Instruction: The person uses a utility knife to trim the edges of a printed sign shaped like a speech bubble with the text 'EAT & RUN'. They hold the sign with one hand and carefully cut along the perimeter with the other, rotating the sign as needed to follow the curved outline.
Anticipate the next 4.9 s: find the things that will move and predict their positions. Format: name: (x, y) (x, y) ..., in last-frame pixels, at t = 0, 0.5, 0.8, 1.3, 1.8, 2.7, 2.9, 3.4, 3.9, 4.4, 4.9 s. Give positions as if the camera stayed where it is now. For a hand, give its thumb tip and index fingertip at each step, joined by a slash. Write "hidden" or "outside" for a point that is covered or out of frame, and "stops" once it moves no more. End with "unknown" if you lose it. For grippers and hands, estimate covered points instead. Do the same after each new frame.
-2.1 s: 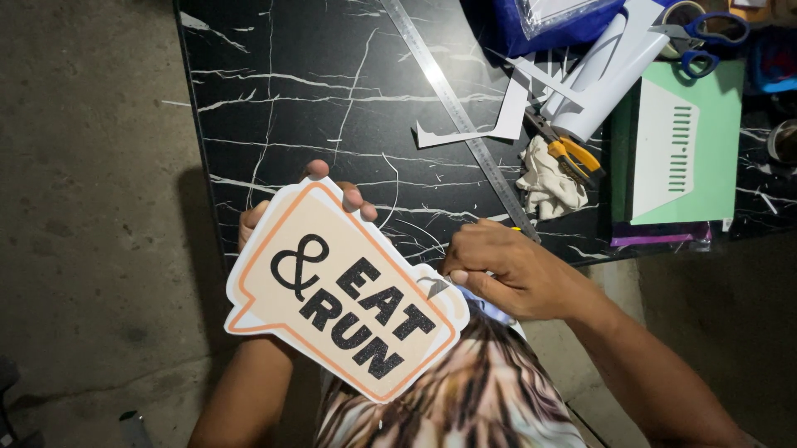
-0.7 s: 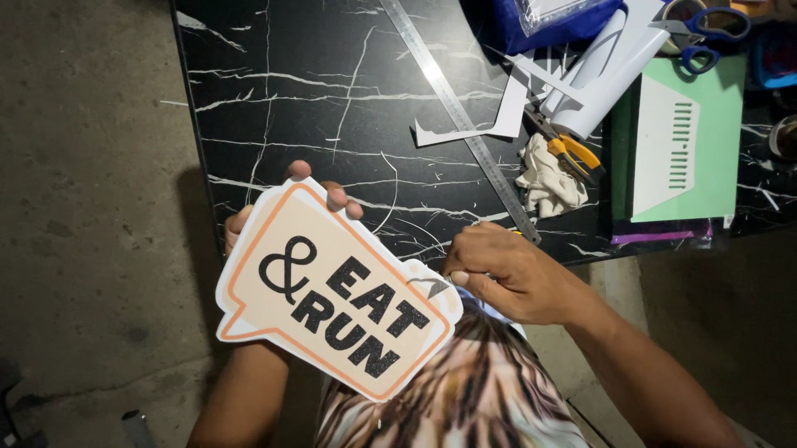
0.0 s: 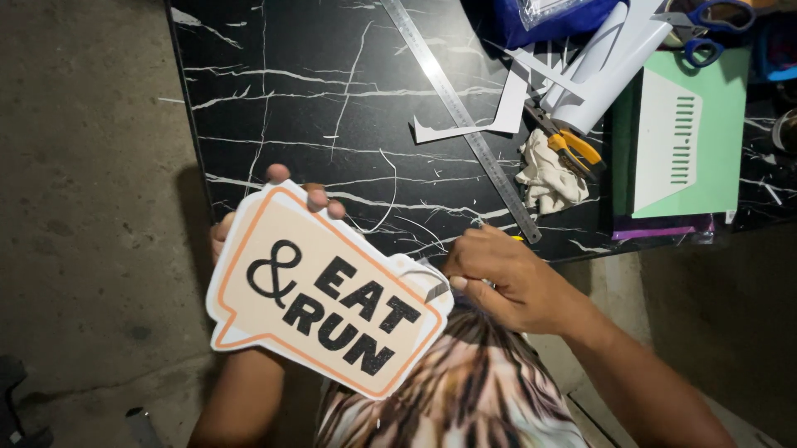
'EAT & RUN' speech bubble sign: (326, 294) (314, 297) (319, 306) (321, 303) (323, 303) (325, 302) (325, 302) (325, 302) (322, 302) (318, 304) (311, 302)
yellow and black utility knife: (446, 283) (464, 232) (448, 262) (398, 274) (397, 282) (407, 288) (409, 289) (414, 292) (417, 294) (423, 299) (432, 312)
left hand: (242, 227)/(280, 184) (218, 245)/(243, 196) (215, 248)/(241, 200) (220, 238)/(250, 195) (216, 234)/(253, 194) (225, 232)/(255, 194) (223, 235)/(256, 194) (224, 231)/(258, 194) (220, 236)/(253, 196) (219, 242)/(249, 201) (205, 241)/(227, 205)
right hand: (462, 284)/(463, 284) (474, 231)/(471, 245) (449, 250)/(437, 258) (406, 264)/(399, 273) (404, 268)/(406, 280) (416, 274)/(410, 282) (417, 276)/(414, 284) (421, 278)/(415, 288) (426, 281)/(420, 289) (433, 285)/(426, 294) (443, 299)/(440, 305)

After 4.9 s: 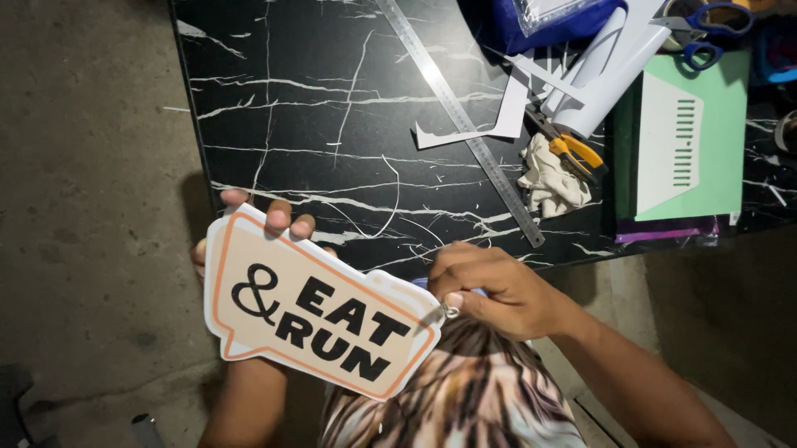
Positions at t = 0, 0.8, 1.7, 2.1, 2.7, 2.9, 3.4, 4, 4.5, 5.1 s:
'EAT & RUN' speech bubble sign: (319, 305) (311, 278) (371, 309) (369, 323) (359, 342) (364, 345) (366, 332) stops
yellow and black utility knife: (438, 314) (534, 214) (489, 251) (490, 198) (469, 196) (450, 236) (434, 244) (430, 249) stops
left hand: (214, 245)/(237, 209) (207, 251)/(230, 191) (354, 263)/(351, 223) (371, 274)/(372, 270) (372, 272)/(358, 281) (383, 280)/(368, 284) (382, 274)/(366, 275) stops
right hand: (448, 301)/(446, 307) (478, 193)/(481, 188) (455, 265)/(447, 247) (455, 202)/(463, 211) (476, 203)/(468, 204) (462, 242)/(444, 238) (443, 238)/(438, 241) (439, 242)/(433, 241) stops

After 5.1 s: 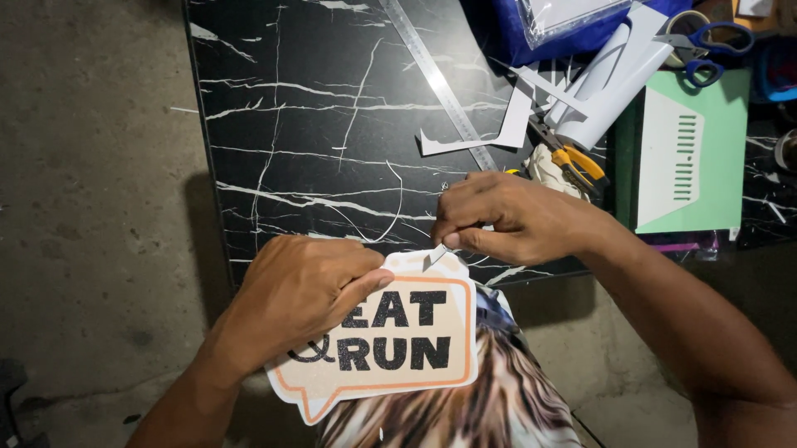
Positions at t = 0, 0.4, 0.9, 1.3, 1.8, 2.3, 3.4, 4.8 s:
left hand: (388, 274)/(376, 276) (386, 272)/(374, 278) (385, 273)/(373, 278) (385, 274)/(374, 276) (385, 274)/(374, 277) (383, 276)/(374, 278) (383, 276)/(375, 274) (371, 272)/(363, 274)
right hand: (449, 248)/(443, 246) (453, 245)/(445, 246) (452, 246)/(444, 248) (455, 243)/(443, 245) (458, 245)/(447, 248) (460, 247)/(455, 253) (463, 250)/(457, 255) (457, 246)/(450, 252)

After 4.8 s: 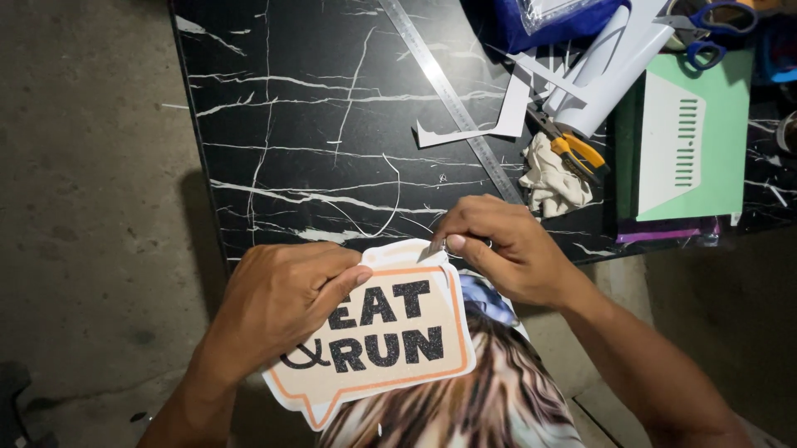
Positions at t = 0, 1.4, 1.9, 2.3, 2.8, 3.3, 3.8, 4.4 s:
yellow and black utility knife: (438, 245) (441, 251) (441, 253) (443, 257) (443, 259) (473, 274) (509, 230) (504, 248)
right hand: (451, 240)/(444, 247) (453, 246)/(445, 250) (455, 248)/(445, 252) (454, 250)/(446, 252) (459, 256)/(451, 257) (444, 289)/(443, 261) (483, 226)/(490, 227) (466, 240)/(481, 246)

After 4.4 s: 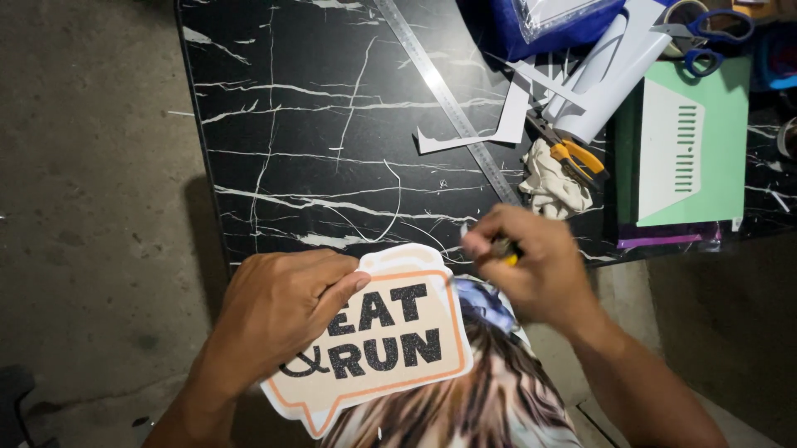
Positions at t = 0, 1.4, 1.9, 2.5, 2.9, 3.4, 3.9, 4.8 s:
'EAT & RUN' speech bubble sign: (364, 332) (379, 337) (379, 336) (378, 340) (377, 341) (375, 339) (377, 334) (369, 334)
yellow and black utility knife: (504, 251) (432, 279) (435, 283) (441, 290) (443, 293) (446, 291) (482, 266) (506, 200)
left hand: (364, 276)/(355, 274) (358, 285)/(347, 289) (359, 285)/(348, 287) (363, 288)/(348, 288) (363, 287)/(350, 290) (363, 284)/(348, 288) (364, 281)/(348, 285) (361, 282)/(351, 274)
right hand: (466, 243)/(481, 249) (445, 271)/(433, 271) (450, 277)/(438, 276) (454, 286)/(442, 280) (456, 288)/(444, 283) (461, 289)/(450, 281) (461, 291)/(453, 264) (510, 226)/(495, 198)

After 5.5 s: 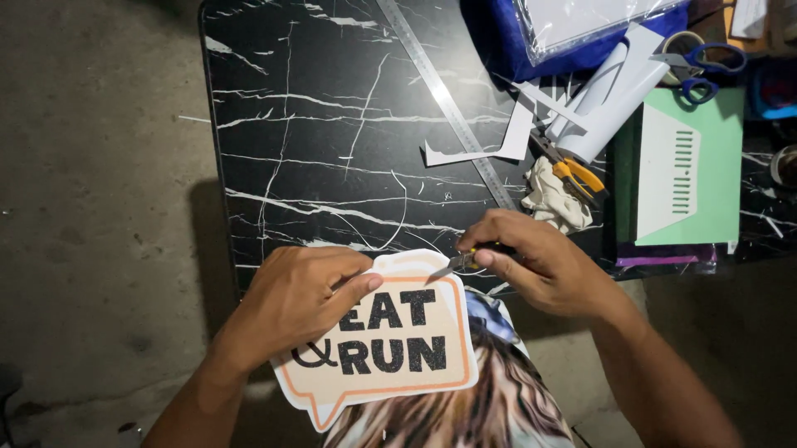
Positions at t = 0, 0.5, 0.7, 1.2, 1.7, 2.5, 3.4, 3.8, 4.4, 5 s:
'EAT & RUN' speech bubble sign: (374, 336) (373, 333) (373, 333) (374, 333) (373, 333) (374, 336) (373, 334) (373, 316) (433, 277) (462, 298)
yellow and black utility knife: (471, 258) (461, 257) (460, 258) (458, 262) (459, 264) (460, 269) (495, 275) (520, 213) (572, 260) (524, 306)
left hand: (375, 275)/(363, 274) (377, 275)/(367, 276) (374, 275)/(366, 281) (377, 275)/(367, 277) (378, 276)/(366, 282) (381, 278)/(368, 279) (376, 277)/(363, 280) (363, 266)/(358, 257) (376, 263)/(376, 212) (410, 300)/(417, 243)
right hand: (478, 256)/(466, 251) (462, 258)/(457, 249) (461, 261)/(456, 252) (463, 264)/(458, 256) (462, 266)/(457, 258) (465, 274)/(460, 264) (453, 273)/(474, 270) (513, 233)/(510, 206) (590, 270)/(601, 191) (492, 296)/(539, 248)

